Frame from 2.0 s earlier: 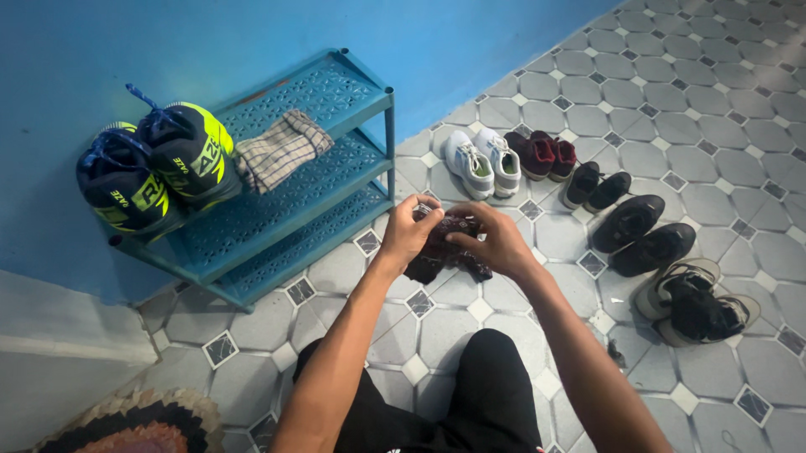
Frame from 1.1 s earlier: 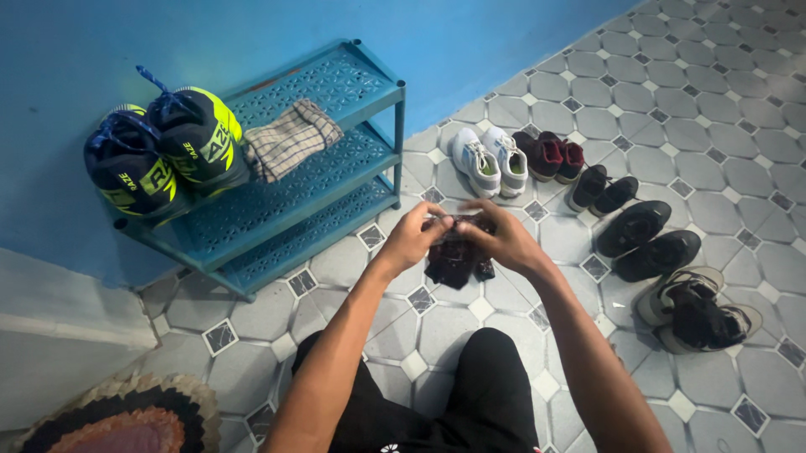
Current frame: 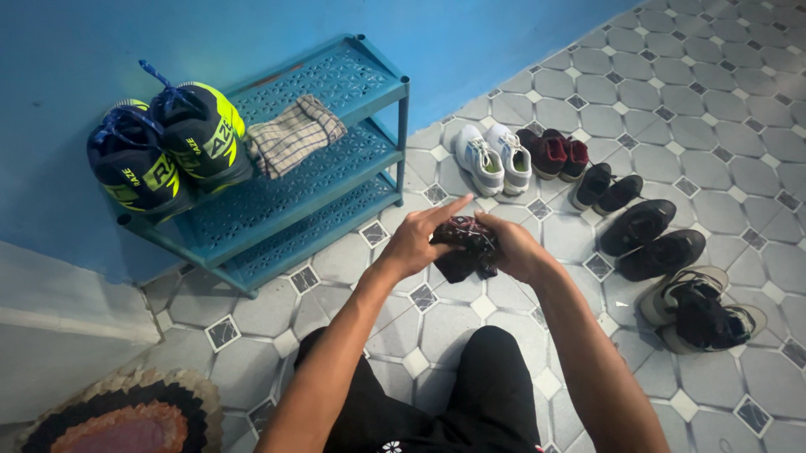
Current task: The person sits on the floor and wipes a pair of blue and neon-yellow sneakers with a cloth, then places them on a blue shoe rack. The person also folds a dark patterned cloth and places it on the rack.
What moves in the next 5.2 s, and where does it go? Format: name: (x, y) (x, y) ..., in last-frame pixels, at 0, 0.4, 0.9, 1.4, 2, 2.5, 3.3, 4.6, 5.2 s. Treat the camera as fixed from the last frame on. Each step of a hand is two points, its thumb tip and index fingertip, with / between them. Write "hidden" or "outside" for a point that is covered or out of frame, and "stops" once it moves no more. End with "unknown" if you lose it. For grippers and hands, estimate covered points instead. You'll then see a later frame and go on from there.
dark patterned sock: (461, 243) (458, 251) (454, 254) (445, 250) (429, 243) (427, 228) (422, 223) (208, 127) (144, 100)
left hand: (459, 247)/(468, 204) (461, 239)/(450, 221) (458, 263)/(456, 221) (436, 256)/(447, 226) (425, 249)/(419, 212) (412, 236)/(411, 194) (427, 235)/(412, 188) (165, 137)/(132, 120) (162, 133)/(54, 92)
right hand: (482, 213)/(466, 229) (468, 234)/(467, 204) (465, 221)/(458, 225) (460, 226)/(456, 237) (429, 231)/(431, 216) (438, 206)/(437, 224) (444, 210)/(446, 234) (241, 134)/(238, 102) (179, 104)/(169, 65)

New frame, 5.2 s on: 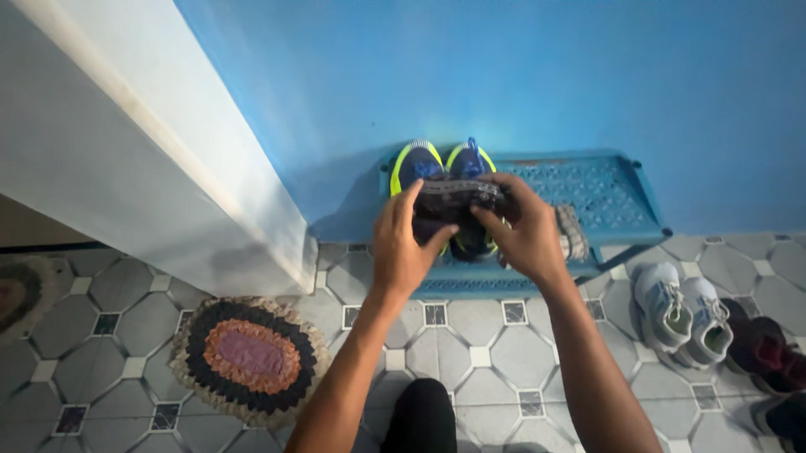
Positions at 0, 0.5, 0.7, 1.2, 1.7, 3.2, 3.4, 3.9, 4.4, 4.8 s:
dark patterned sock: (458, 203) (495, 134) (500, 142) (481, 161) (424, 173) (422, 186) (449, 177) stops
left hand: (455, 228)/(416, 180) (449, 234)/(424, 187) (455, 227)/(422, 187) (452, 230)/(407, 192) (397, 203)/(406, 182) (420, 202)/(424, 189) (420, 202)/(423, 188) (444, 177)/(441, 168) (505, 181)/(493, 152) (547, 246)/(541, 211)
right hand: (478, 215)/(486, 184) (458, 220)/(453, 185) (457, 214)/(449, 188) (448, 210)/(429, 189) (431, 221)/(420, 191) (429, 234)/(426, 237) (439, 217)/(434, 218) (465, 195)/(458, 181) (513, 184)/(515, 149) (577, 239)/(581, 205)

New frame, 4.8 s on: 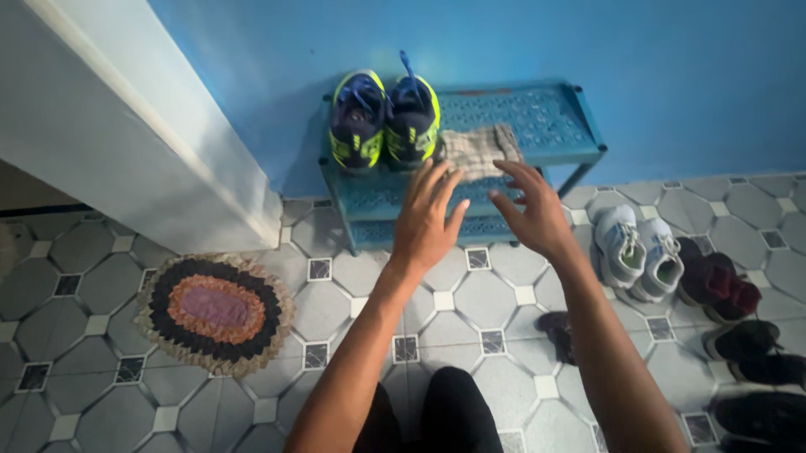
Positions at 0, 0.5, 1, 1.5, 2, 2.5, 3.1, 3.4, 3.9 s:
dark patterned sock: (558, 335) (558, 335) (557, 337) (560, 338) (554, 304) (531, 277) (460, 271) (448, 292) (446, 261)
left hand: (465, 202)/(457, 169) (544, 278)/(538, 251) (549, 328)/(555, 309) (536, 332)/(536, 305) (537, 328)/(538, 289) (510, 247)/(511, 240) (484, 204)/(478, 177) (425, 244)/(450, 227) (423, 288)/(437, 271)
right hand: (493, 196)/(498, 164) (573, 284)/(585, 257) (556, 350)/(553, 335) (550, 365)/(554, 344) (569, 323)/(567, 304) (551, 271)/(556, 259) (471, 261)/(465, 266) (469, 246)/(456, 249) (470, 237)/(452, 233)

